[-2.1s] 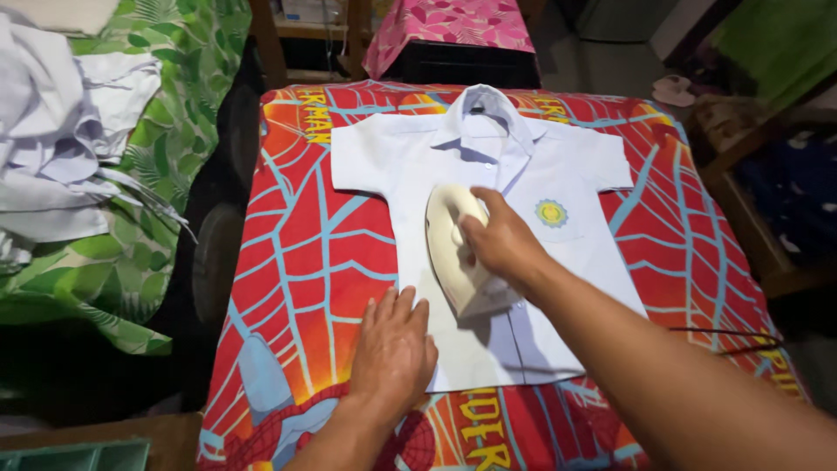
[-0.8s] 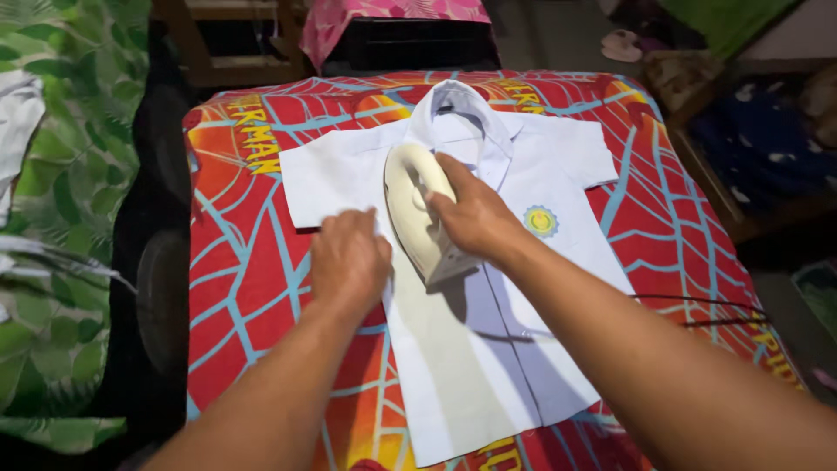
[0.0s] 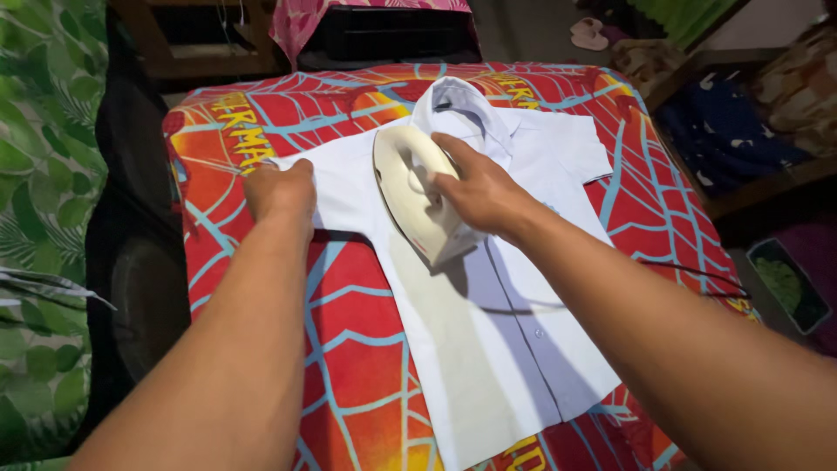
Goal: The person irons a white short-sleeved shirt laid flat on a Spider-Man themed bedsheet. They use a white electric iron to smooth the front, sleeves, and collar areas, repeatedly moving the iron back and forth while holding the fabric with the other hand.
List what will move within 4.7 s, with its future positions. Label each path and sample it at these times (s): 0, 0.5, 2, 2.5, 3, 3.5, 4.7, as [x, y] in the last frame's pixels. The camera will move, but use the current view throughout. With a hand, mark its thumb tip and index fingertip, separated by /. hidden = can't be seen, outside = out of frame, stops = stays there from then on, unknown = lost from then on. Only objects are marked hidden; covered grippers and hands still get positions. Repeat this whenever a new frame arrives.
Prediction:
white electric iron: [418, 195] [397, 170] [331, 193] [320, 213] [308, 249] [303, 216] [299, 205]
left hand: [308, 172]/[293, 177] [299, 199]/[287, 200] [289, 235]/[259, 217] [280, 234]/[262, 216] [241, 233]/[233, 225] [246, 235]/[243, 227] [281, 266]/[260, 222]
right hand: [435, 178]/[438, 136] [405, 150]/[404, 112] [327, 176]/[336, 128] [317, 195]/[327, 142] [315, 237]/[314, 183] [298, 197]/[310, 152] [293, 187]/[299, 139]

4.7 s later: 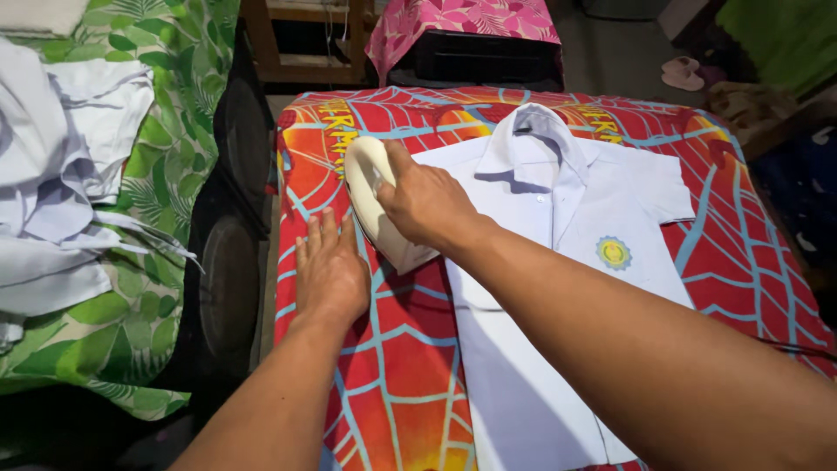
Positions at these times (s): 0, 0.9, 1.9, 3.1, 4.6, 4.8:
white electric iron: [385, 204] [443, 237] [487, 207] [525, 293] [541, 407] [541, 387]
left hand: [355, 257]/[343, 215] [355, 259]/[359, 214] [446, 238]/[433, 195] [456, 251]/[435, 199] [463, 330]/[443, 280] [481, 360]/[454, 308]
right hand: [384, 187]/[394, 144] [451, 225]/[463, 179] [498, 193]/[513, 149] [537, 287]/[569, 238] [562, 413]/[564, 338] [555, 381]/[562, 315]

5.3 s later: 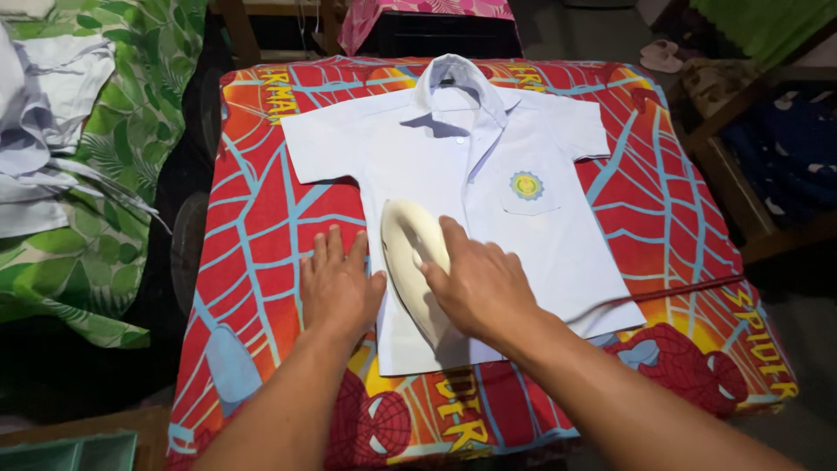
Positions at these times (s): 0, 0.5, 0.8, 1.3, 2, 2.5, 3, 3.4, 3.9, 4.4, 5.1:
white electric iron: [421, 275] [393, 196] [414, 276] [406, 205] [392, 290] [392, 292] [426, 341] [405, 292] [415, 341] [446, 386] [491, 377]
left hand: [382, 276]/[359, 230] [377, 282]/[354, 238] [372, 282]/[354, 238] [372, 286]/[353, 242] [376, 325]/[347, 270] [378, 329]/[347, 276] [376, 342]/[345, 282] [368, 334]/[341, 290] [351, 339]/[335, 291] [318, 332]/[311, 292] [345, 316]/[337, 280]
right hand: [425, 265]/[448, 219] [388, 186]/[406, 135] [427, 274]/[439, 217] [405, 189]/[424, 141] [403, 284]/[404, 227] [399, 285]/[413, 240] [447, 345]/[453, 281] [409, 280]/[419, 232] [439, 344]/[432, 280] [494, 404]/[455, 335] [522, 383]/[506, 305]

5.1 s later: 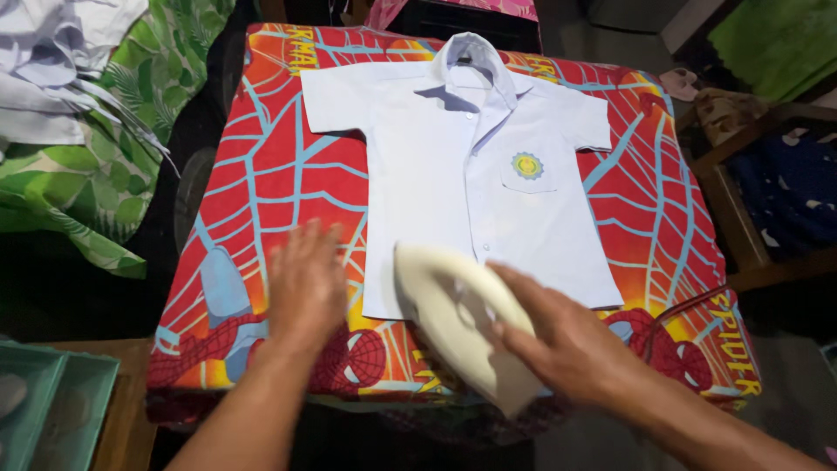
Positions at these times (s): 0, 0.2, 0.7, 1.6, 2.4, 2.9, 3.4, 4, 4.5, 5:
white electric iron: [466, 323] [453, 273] [445, 214] [518, 239] [536, 256] [555, 293] [535, 264] [578, 269] [596, 250] [626, 334]
left hand: [338, 263]/[334, 229] [382, 275]/[380, 237] [393, 282]/[391, 248] [473, 305]/[485, 269] [472, 306]/[487, 271] [472, 307]/[486, 274] [470, 307]/[484, 276] [492, 303]/[495, 277] [558, 317]/[537, 291] [488, 315]/[493, 284]
right hand: [494, 329]/[489, 261] [467, 271]/[483, 213] [455, 201]/[480, 153] [536, 231]/[548, 188] [552, 252]/[559, 213] [573, 296]/[576, 260] [556, 265]/[569, 214] [592, 261]/[620, 217] [609, 236]/[636, 204] [667, 349]/[636, 292]

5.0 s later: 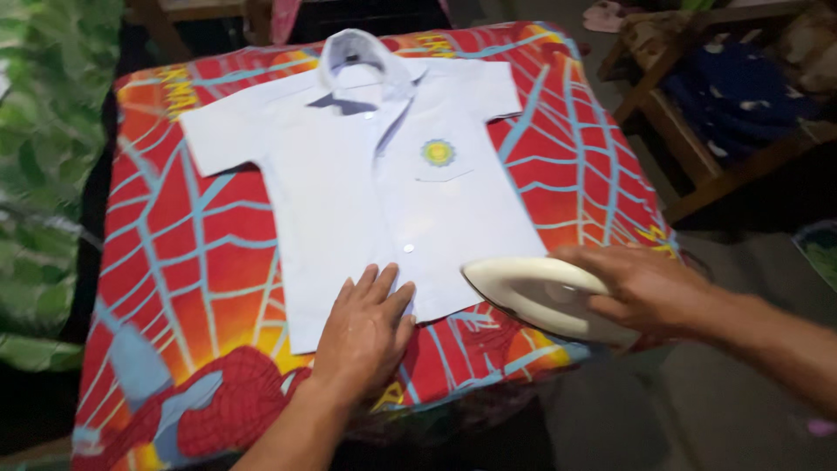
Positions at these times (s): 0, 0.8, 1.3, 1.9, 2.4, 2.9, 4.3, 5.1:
white electric iron: [547, 298] [516, 299] [500, 273] [468, 176] [457, 169] [447, 91] [462, 54] [461, 117]
left hand: [408, 319]/[408, 285] [373, 311]/[385, 287] [406, 279]/[410, 253] [443, 280]/[448, 239] [426, 226]/[424, 194] [440, 206]/[434, 198] [421, 169]/[417, 154] [407, 151]/[405, 123]
right hand: [587, 304]/[548, 253] [562, 301]/[510, 261] [518, 269]/[513, 236] [475, 163]/[479, 118] [464, 159]/[469, 111] [444, 71]/[451, 26] [470, 36]/outside [458, 106]/[470, 58]

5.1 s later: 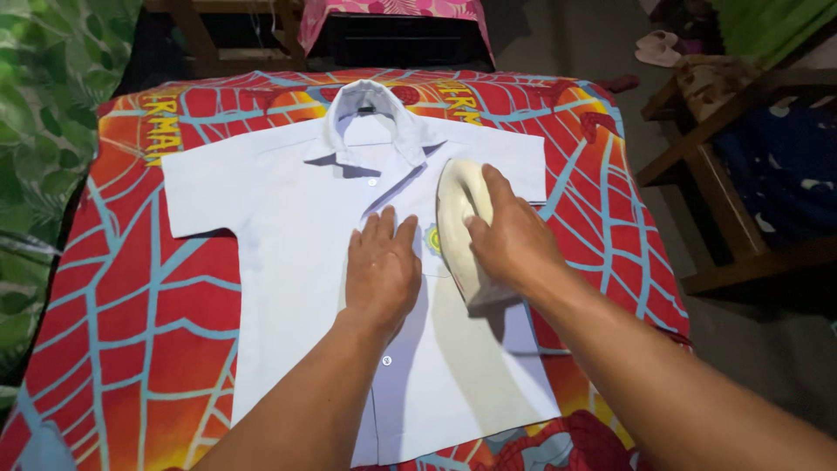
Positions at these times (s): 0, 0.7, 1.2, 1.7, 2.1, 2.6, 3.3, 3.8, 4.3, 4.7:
white electric iron: [472, 233] [448, 178] [449, 182] [509, 184] [506, 172] [514, 156] [540, 171] [557, 164] [551, 203] [521, 166]
left hand: [405, 254]/[408, 219] [402, 270]/[404, 228] [416, 263]/[415, 223] [465, 239]/[473, 200] [463, 247]/[469, 208] [461, 248]/[466, 207] [463, 251]/[466, 208] [465, 251]/[467, 208] [471, 254]/[470, 212] [474, 253]/[472, 210]
right hand: [469, 222]/[492, 164] [448, 159]/[461, 111] [447, 166]/[461, 114] [517, 171]/[523, 120] [513, 158]/[521, 112] [518, 141]/[529, 96] [549, 158]/[563, 111] [569, 150]/[584, 104] [564, 196]/[570, 145] [527, 152]/[529, 106]

